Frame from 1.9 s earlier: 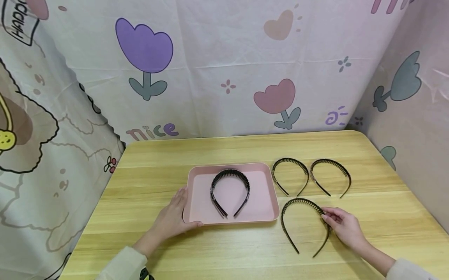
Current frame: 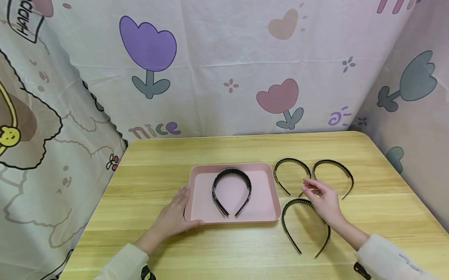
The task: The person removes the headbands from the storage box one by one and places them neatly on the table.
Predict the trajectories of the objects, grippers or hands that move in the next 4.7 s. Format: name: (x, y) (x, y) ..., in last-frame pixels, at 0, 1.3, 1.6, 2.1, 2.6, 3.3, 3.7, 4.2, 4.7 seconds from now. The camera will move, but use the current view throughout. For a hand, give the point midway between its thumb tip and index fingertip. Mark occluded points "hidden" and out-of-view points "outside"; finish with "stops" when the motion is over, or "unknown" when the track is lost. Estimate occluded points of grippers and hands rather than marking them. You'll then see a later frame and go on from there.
black toothed headband: (232, 189) (232, 189) (232, 189) (232, 189) (232, 189) (232, 189) (233, 189) (234, 187) (242, 183)
right hand: (301, 185) (271, 171) (262, 169) (247, 171) (240, 174) (240, 177) (241, 177) (243, 173) (250, 170)

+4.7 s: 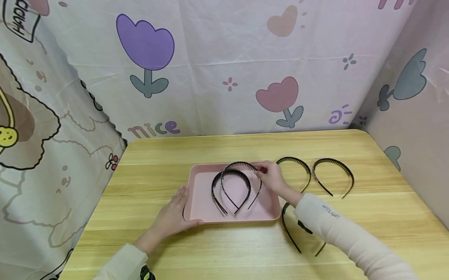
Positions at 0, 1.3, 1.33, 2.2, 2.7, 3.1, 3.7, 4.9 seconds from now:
black toothed headband: (241, 183) (269, 187) (270, 187) (290, 194) (303, 197) (313, 200) (328, 207) (355, 221)
right hand: (250, 169) (279, 175) (280, 175) (301, 183) (315, 185) (325, 189) (342, 198) (368, 215)

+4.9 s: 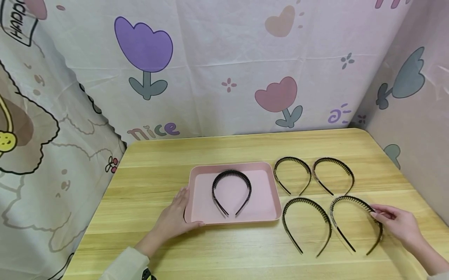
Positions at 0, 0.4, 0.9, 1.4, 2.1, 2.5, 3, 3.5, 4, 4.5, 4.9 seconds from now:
right hand: (369, 214) (370, 217) (370, 217) (370, 217) (367, 199) (353, 191) (335, 187) (323, 185) (311, 179) (292, 175) (277, 173)

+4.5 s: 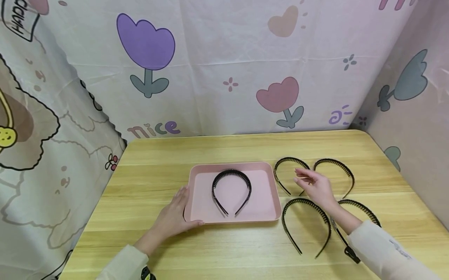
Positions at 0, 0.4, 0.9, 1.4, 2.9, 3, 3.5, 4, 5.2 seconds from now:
black toothed headband: (232, 190) (232, 190) (232, 190) (232, 190) (232, 188) (232, 189) (232, 190) (237, 187) (265, 183)
right hand: (292, 176) (277, 173) (262, 171) (249, 174) (236, 174) (236, 174) (237, 174) (242, 170) (270, 167)

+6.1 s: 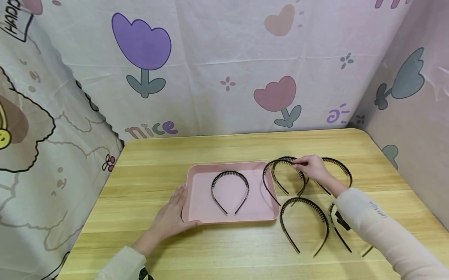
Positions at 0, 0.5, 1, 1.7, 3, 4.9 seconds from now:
black toothed headband: (284, 180) (295, 179) (309, 177) (332, 178) (367, 179) (377, 181)
right hand: (290, 165) (303, 163) (315, 161) (340, 163) (376, 167) (387, 168)

